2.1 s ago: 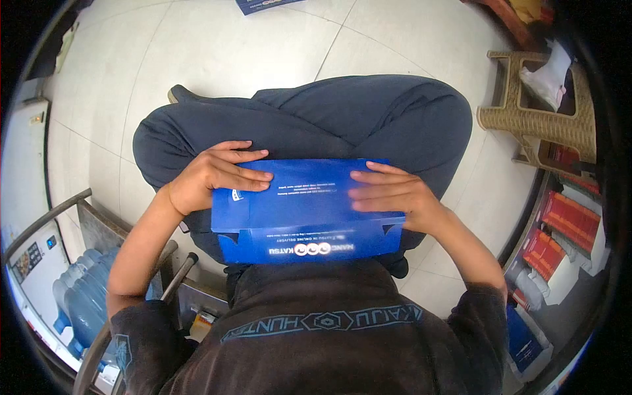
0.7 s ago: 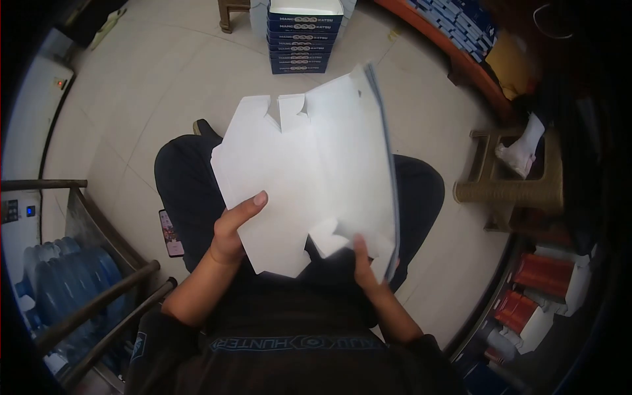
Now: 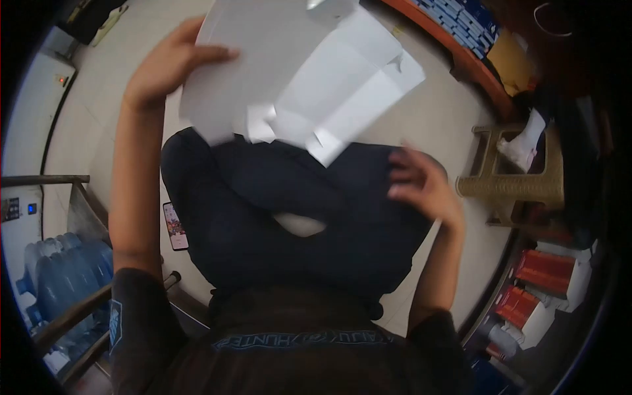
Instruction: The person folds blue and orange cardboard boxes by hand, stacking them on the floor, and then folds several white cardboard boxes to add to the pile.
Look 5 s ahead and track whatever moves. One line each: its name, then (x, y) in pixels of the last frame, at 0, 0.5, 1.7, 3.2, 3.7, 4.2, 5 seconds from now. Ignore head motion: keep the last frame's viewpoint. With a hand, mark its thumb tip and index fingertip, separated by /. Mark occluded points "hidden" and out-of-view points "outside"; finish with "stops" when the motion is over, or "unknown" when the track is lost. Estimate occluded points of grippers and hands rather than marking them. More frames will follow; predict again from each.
stack of flat box blanks, blue with white backs: (294, 71) (358, 110) (451, 58) stops
blue and orange cardboard box: hidden hidden (383, 94) (391, 87) (406, 41) (377, 43) (365, 10)
left hand: (229, 56)/(235, 32) (321, 49)/(328, 27) (363, 116)/(359, 117) (382, 77)/(375, 74) (384, 48)/(380, 23) (344, 1)/(371, 9) (375, 16)/(373, 10)
right hand: (394, 191)/(404, 143) (365, 98)/(369, 92) (433, 89)/(435, 86) (414, 80)/(433, 67) (439, 59)/(448, 49) (380, 85)/(397, 16) (446, 54)/(436, 27)

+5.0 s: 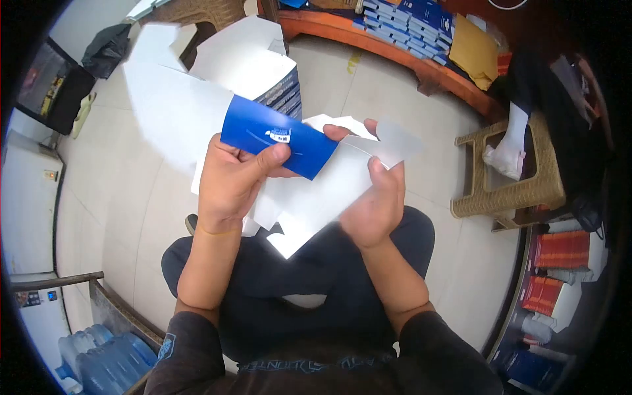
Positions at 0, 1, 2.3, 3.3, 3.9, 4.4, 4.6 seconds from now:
blue and orange cardboard box: (272, 143) (285, 128) (338, 182) (282, 79) (328, 111) (326, 144) (319, 149)
left hand: (286, 145)/(285, 126) (291, 142)/(312, 162) (297, 189)/(316, 137) (238, 141)/(213, 94) (256, 150)/(271, 140) (281, 143)/(274, 114) (270, 148)/(268, 115)
right hand: (380, 163)/(366, 114) (310, 177)/(316, 135) (349, 183)/(358, 158) (420, 148)/(456, 102) (312, 196)/(313, 191) (384, 152)/(358, 162) (394, 154)/(386, 167)

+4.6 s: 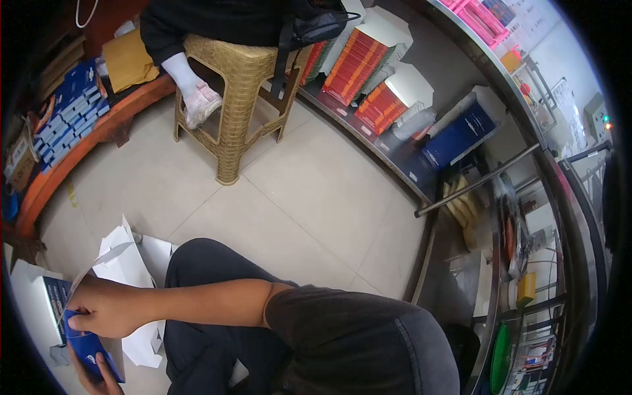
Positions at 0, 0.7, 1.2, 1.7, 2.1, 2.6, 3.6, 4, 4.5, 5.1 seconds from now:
blue and orange cardboard box: (91, 331) (98, 290) (88, 290) (91, 313) (84, 305) (100, 317) (54, 317) (68, 310) hidden hidden
left hand: (91, 355)/(69, 340) (95, 357)/(62, 348) (109, 347)/(54, 333) (94, 355)/(63, 340) (88, 354)/(59, 346) (84, 360)/(62, 333) unknown
right hand: (75, 324)/(90, 323) (104, 356)/(82, 338) (79, 327)/(75, 307) (77, 335)/(69, 317) (76, 343)/(74, 323) (99, 372)/(81, 348) (97, 371)/(93, 372) (89, 365)/(79, 362) outside (109, 386)/(101, 384)

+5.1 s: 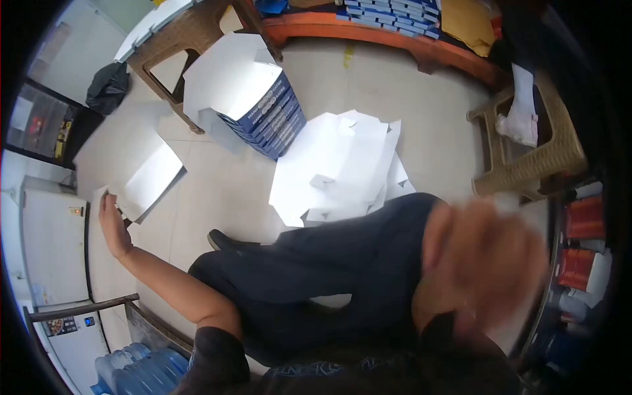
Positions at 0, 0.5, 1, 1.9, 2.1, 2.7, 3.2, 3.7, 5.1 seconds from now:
blue and orange cardboard box: (143, 173) (199, 199) stops
blue and orange cardboard box: (348, 158) (347, 157) (345, 128) (212, 105) (196, 101) (258, 99) (298, 141) (318, 149) (290, 129)
left hand: (111, 193)/(116, 186) (145, 178)/(150, 189) (263, 182)/(255, 144) (211, 147)/(211, 139) (216, 168)/(205, 143) (272, 165)/(238, 133) (277, 176)/(259, 128) (288, 184)/(257, 113) (218, 137)/(200, 109)
right hand: (472, 271)/(461, 257) (348, 189)/(348, 179) (363, 144)/(364, 125) (269, 186)/(271, 178) (272, 185)/(276, 181) (293, 188)/(290, 161) (312, 158)/(308, 174) (303, 186)/(300, 177) (368, 102)/(370, 98)

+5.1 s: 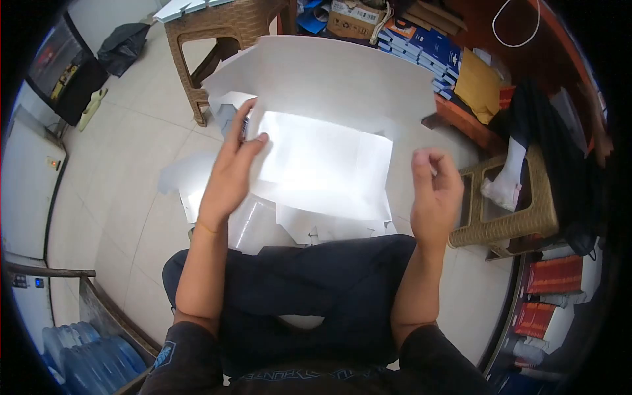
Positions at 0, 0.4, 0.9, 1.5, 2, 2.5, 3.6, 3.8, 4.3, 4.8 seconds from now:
blue and orange cardboard box: (321, 153) (317, 150) (352, 135) (314, 140) (297, 139) (267, 150) (274, 137) (273, 141) (293, 134) (268, 150)
left hand: (265, 140)/(247, 104) (239, 115)/(219, 112) (291, 157)/(255, 119) (261, 145)/(283, 139) (270, 171)/(255, 113) (197, 127)/(220, 96) (210, 123)/(222, 119) (199, 130)/(206, 129) (203, 136)/(224, 120) (243, 146)/(252, 120)
right hand: (414, 155)/(412, 151) (383, 159)/(377, 127) (398, 159)/(410, 136) (304, 232)/(303, 190) (308, 231)/(294, 208) (323, 234)/(307, 223) (319, 221)/(307, 200) (311, 213)/(283, 198) (299, 217)/(281, 203) (307, 221)/(297, 194)

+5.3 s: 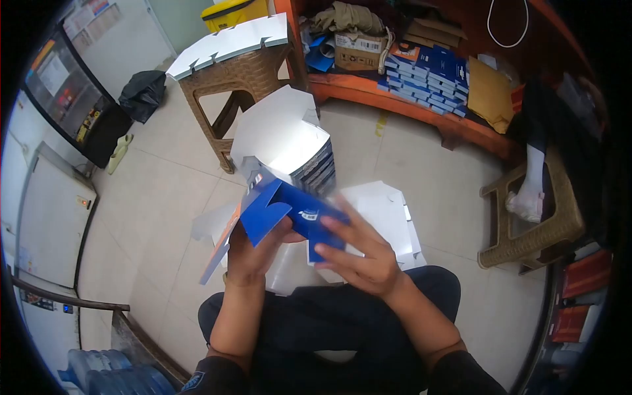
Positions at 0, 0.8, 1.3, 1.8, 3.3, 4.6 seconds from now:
blue and orange cardboard box: (291, 212) (327, 215) (352, 221) (359, 237) (334, 201) (242, 234)
left hand: (286, 218)/(280, 190) (325, 227)/(331, 233) (322, 236)/(337, 212) (321, 250)/(337, 202) (313, 211)/(297, 192) (180, 193)/(179, 197)
right hand: (324, 267)/(316, 249) (355, 225)/(351, 202) (369, 232)/(362, 224) (366, 231)/(372, 217) (350, 261)/(373, 188) (357, 227)/(374, 212)

